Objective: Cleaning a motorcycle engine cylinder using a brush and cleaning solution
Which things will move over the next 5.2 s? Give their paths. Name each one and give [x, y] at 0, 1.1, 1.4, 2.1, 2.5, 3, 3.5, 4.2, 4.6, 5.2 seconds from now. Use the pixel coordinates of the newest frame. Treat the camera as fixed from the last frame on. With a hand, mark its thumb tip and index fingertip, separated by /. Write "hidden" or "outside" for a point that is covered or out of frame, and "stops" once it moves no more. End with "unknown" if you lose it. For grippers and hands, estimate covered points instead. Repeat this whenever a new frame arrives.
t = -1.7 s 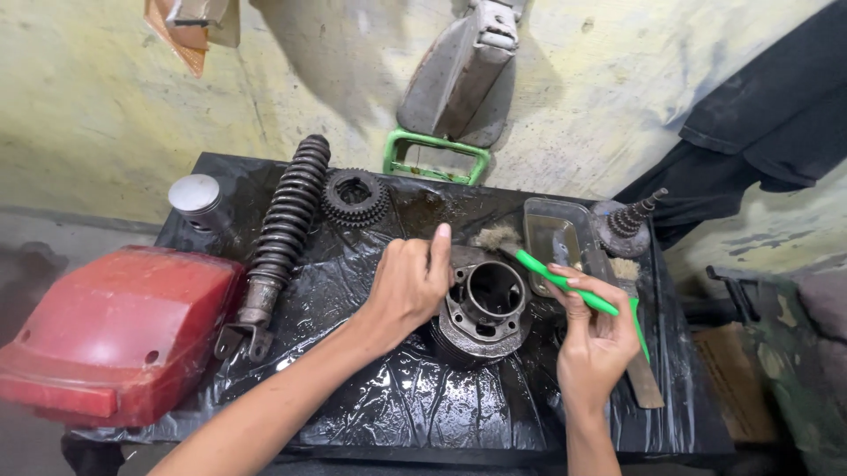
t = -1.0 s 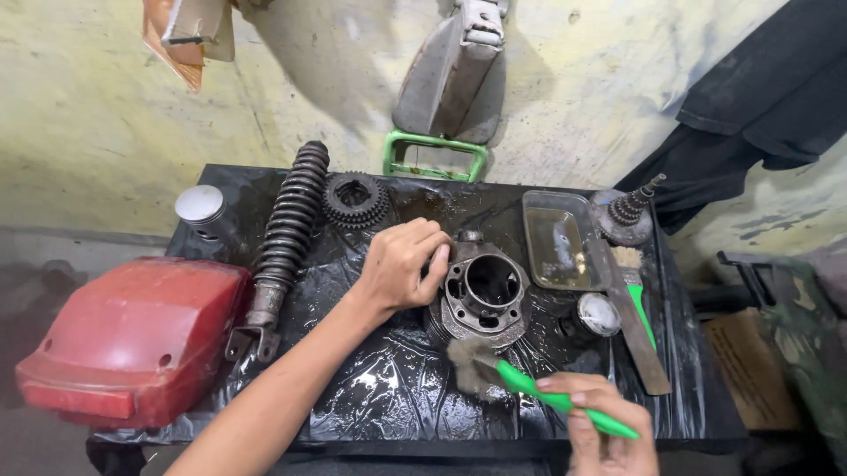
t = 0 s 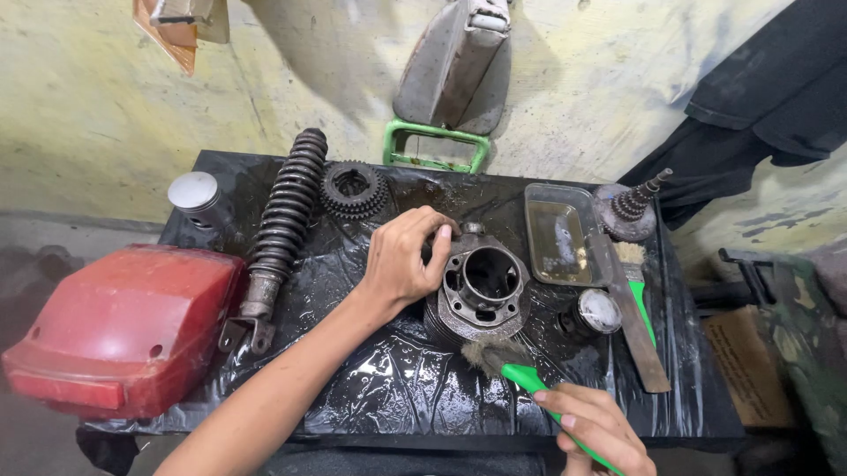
green-handled paintbrush: [543, 395] [569, 384] [534, 378] [498, 373] [495, 374] [514, 374] [522, 379] [521, 383] [496, 378] [502, 373]
left hand: [447, 229]/[451, 233] [432, 223]/[441, 227] [431, 222]/[442, 226] [431, 223]/[441, 223] [423, 209]/[446, 220] [437, 224]/[448, 223] [447, 215]/[447, 214] [452, 221]/[449, 216] stops
right hand: [565, 428]/[565, 417] [596, 409]/[603, 402] [560, 390]/[567, 385] [509, 393]/[509, 388] [526, 392]/[521, 383] [533, 393]/[534, 383] [541, 400]/[544, 391] [533, 395]/[535, 389] [513, 400]/[517, 390] [525, 392]/[524, 382]

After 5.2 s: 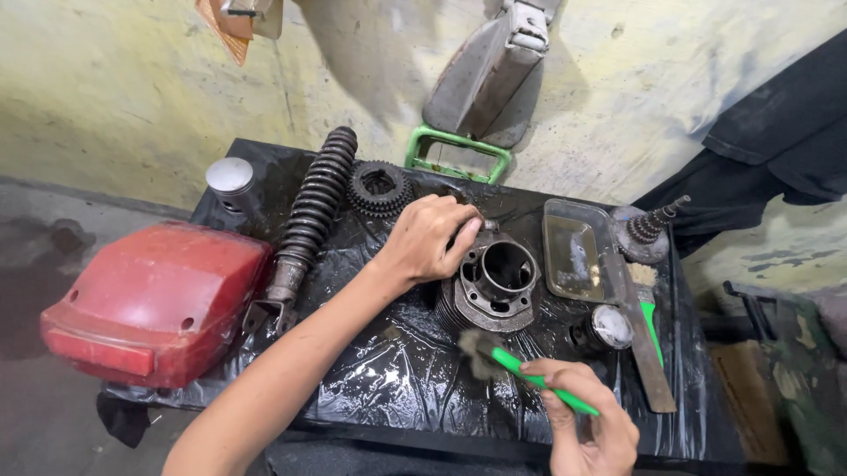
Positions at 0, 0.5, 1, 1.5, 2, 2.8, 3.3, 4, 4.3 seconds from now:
green-handled paintbrush: [524, 373] [513, 371] [518, 372] [478, 384] [498, 393] [453, 354] [441, 315] [436, 344] [438, 306]
left hand: [478, 226]/[473, 222] [478, 227]/[473, 224] [479, 227]/[473, 224] [478, 227]/[472, 224] [478, 225]/[470, 227] [472, 216]/[470, 218] [442, 190]/[455, 178] [437, 187]/[447, 171] [453, 197]/[459, 181]
right hand: [545, 392]/[545, 383] [539, 390]/[536, 382] [539, 390]/[539, 384] [502, 421]/[487, 420] [508, 424]/[507, 425] [448, 398]/[438, 388] [421, 356]/[421, 344] [413, 378]/[416, 370] [421, 346]/[415, 337]

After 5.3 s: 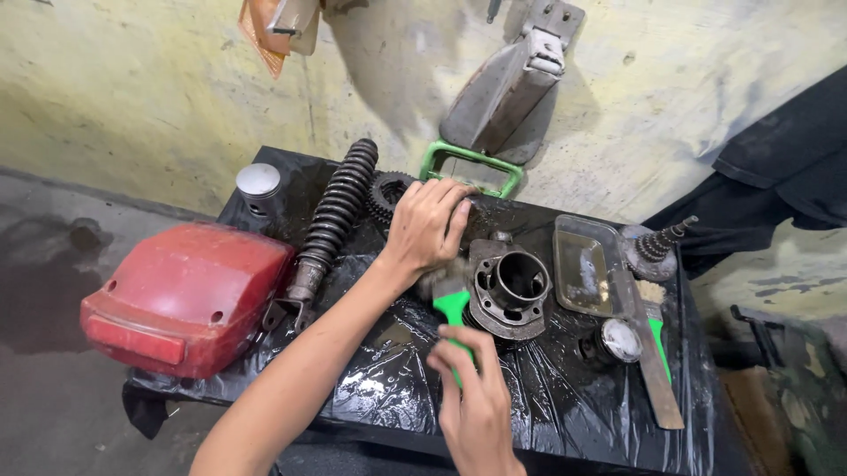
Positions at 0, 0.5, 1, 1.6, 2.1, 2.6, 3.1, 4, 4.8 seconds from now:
green-handled paintbrush: [455, 320] [449, 341] [523, 398] [580, 396] [592, 378] [589, 386] [656, 348] [551, 393] [585, 384]
left hand: [468, 205]/[473, 192] [470, 207]/[475, 197] [491, 237]/[485, 239] [489, 242]/[494, 238] stops
right hand: [438, 361]/[433, 354] [444, 381]/[436, 368] [540, 425]/[543, 403] [627, 419]/[632, 406] [646, 397]/[660, 382] [639, 400]/[651, 390] [674, 391]/[709, 412] [565, 410]/[555, 391] [598, 407]/[589, 382]

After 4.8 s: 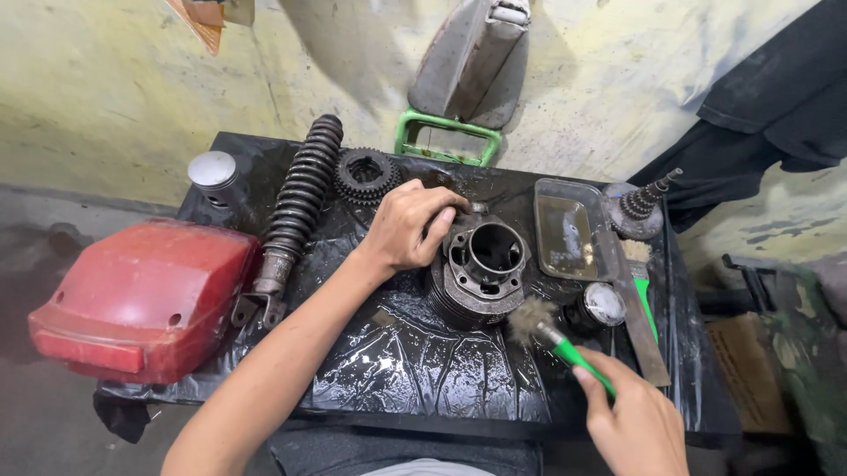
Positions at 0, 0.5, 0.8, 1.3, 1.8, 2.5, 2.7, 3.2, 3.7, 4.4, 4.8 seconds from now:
green-handled paintbrush: [569, 353] [550, 372] [573, 358] [478, 364] [604, 363] [571, 366] [602, 359] [582, 358] [554, 368] [507, 368] [512, 375]
right hand: [582, 375]/[574, 351] [557, 391]/[556, 369] [582, 378]/[577, 357] [489, 387]/[484, 371] [616, 405]/[611, 353] [573, 369]/[572, 364] [598, 373]/[595, 371] [580, 369]/[583, 372] [555, 377]/[563, 380] [510, 394]/[513, 388] [527, 400]/[527, 400]

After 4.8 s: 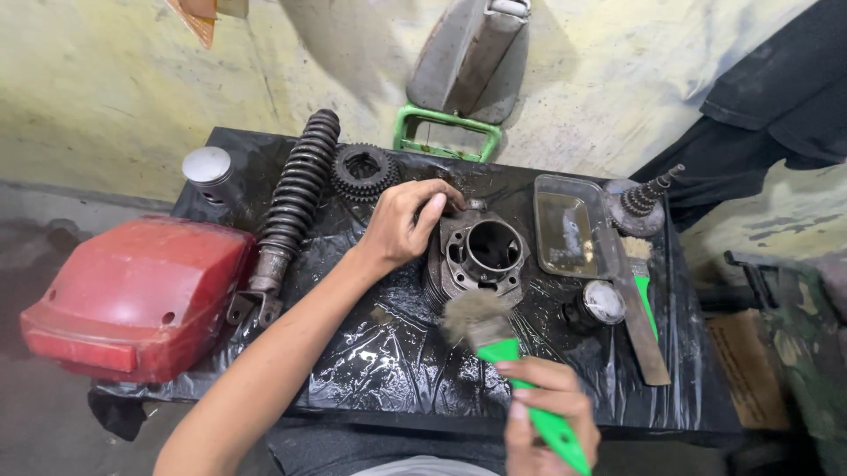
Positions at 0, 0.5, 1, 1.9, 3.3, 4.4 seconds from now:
green-handled paintbrush: [512, 373] [515, 362] [540, 363] [540, 361] [503, 346] [480, 358]
right hand: [527, 399]/[527, 399] [533, 389]/[533, 384] [553, 388]/[558, 383] [546, 382]/[550, 380] [512, 372]/[512, 367] [474, 391]/[483, 378]

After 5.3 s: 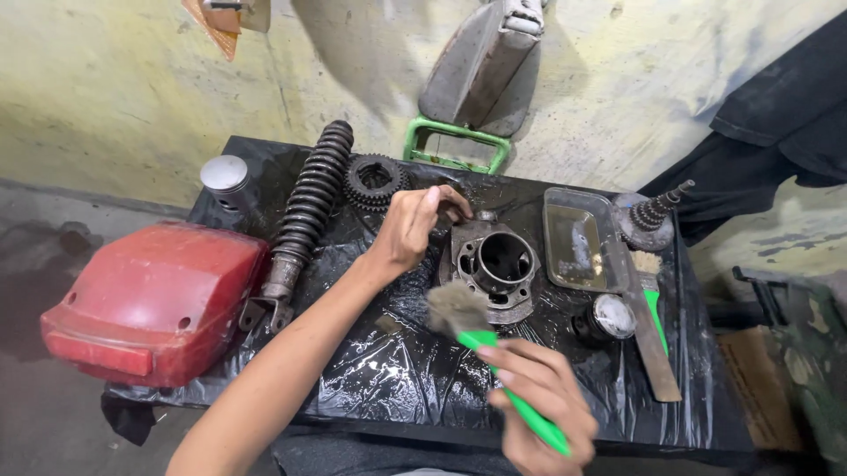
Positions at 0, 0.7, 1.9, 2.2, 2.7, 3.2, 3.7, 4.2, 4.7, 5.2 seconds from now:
green-handled paintbrush: [494, 358] [517, 374] [488, 367] [519, 373] [502, 372] [494, 354] [558, 368] [519, 353] [523, 367] [580, 380]
right hand: [490, 387]/[497, 376] [521, 404]/[527, 386] [480, 396]/[489, 382] [522, 399]/[524, 387] [507, 402]/[506, 390] [492, 378]/[495, 369] [567, 398]/[566, 384] [527, 384]/[527, 369] [525, 396]/[530, 384] [583, 401]/[579, 388]

